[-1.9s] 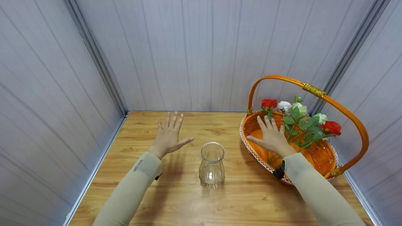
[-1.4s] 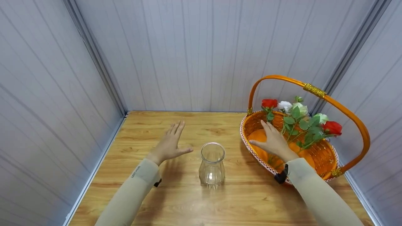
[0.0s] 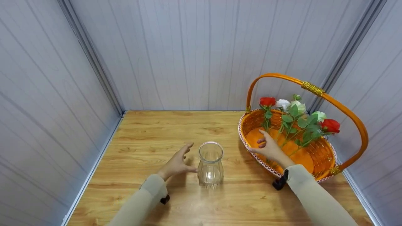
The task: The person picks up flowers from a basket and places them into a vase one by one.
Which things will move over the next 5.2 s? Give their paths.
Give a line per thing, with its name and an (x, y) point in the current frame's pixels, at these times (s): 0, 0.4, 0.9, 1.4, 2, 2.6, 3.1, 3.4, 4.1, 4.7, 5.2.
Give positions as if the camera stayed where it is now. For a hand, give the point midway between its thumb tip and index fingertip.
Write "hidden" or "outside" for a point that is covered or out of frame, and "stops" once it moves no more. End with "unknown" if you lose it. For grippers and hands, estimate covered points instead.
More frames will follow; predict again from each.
orange wicker basket: (293, 144) (293, 144) (293, 144) (293, 144) (293, 144) (291, 144) (288, 144) (286, 144) stops
left hand: (194, 155) (198, 159) (202, 163) (204, 167) (203, 167) (204, 163) (207, 156) (210, 150) (216, 142) stops
right hand: (252, 137) (249, 141) (248, 145) (246, 148) (248, 151) (247, 150) (247, 150) (248, 150) (249, 151) (251, 142) (260, 130)

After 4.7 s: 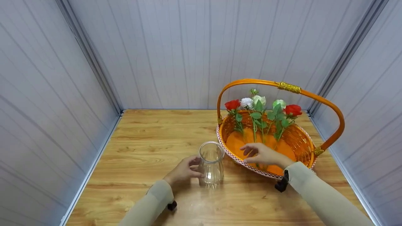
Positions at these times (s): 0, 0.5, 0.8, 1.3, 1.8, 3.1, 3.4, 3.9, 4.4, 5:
red rose with leafy stem: (239, 124) (239, 124) (239, 124) (239, 124) (239, 124) (239, 124) (240, 121) (242, 115) stops
right hand: (240, 154) (243, 138) (244, 135) (243, 135) (244, 135) (243, 139) (244, 135) (245, 129) (244, 128) (242, 126)

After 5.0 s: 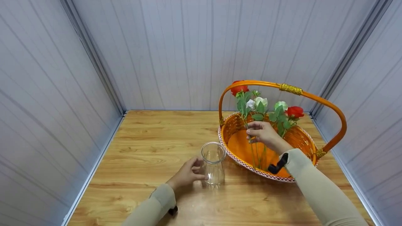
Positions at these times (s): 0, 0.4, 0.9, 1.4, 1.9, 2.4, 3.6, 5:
red rose with leafy stem: (245, 114) (242, 119) (239, 123) (234, 131) (233, 124) (222, 119) (211, 96) (211, 124)
right hand: (244, 128) (242, 132) (239, 142) (233, 152) (232, 147) (224, 135) (210, 113) (211, 138)

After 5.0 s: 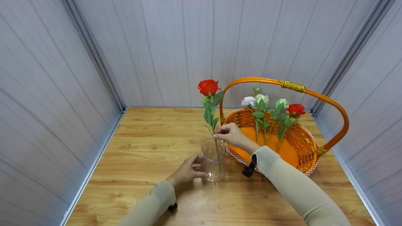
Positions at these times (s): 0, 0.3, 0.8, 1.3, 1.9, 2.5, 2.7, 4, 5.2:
red rose with leafy stem: (212, 121) (213, 123) (209, 131) stops
right hand: (212, 135) (212, 137) (216, 137) (227, 134) (242, 133) (253, 130) (255, 129) (254, 133) (253, 134)

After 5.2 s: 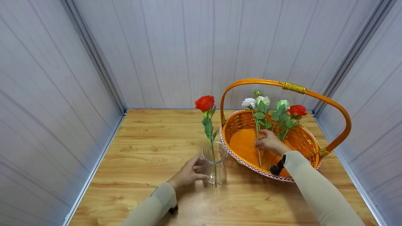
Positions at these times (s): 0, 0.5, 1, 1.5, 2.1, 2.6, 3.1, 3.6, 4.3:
white carnation with bud: (256, 122) (256, 123) (256, 122) (255, 122) (252, 118) (252, 116) (248, 121) (243, 126) (244, 127)
right hand: (254, 135) (255, 135) (255, 133) (254, 133) (253, 127) (251, 129) (247, 136) (243, 143) (241, 145)

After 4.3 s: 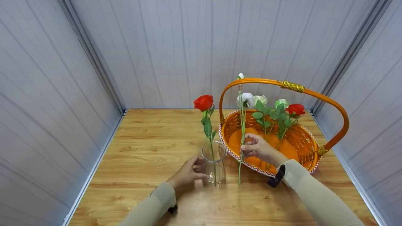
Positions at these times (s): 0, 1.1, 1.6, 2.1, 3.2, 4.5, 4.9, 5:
white carnation with bud: (243, 126) (250, 132) (249, 134) (243, 127) (230, 109) (219, 91) (219, 102) (219, 107)
right hand: (240, 144) (231, 155) (230, 159) (229, 156) (229, 130) (217, 111) (217, 122) (217, 126)

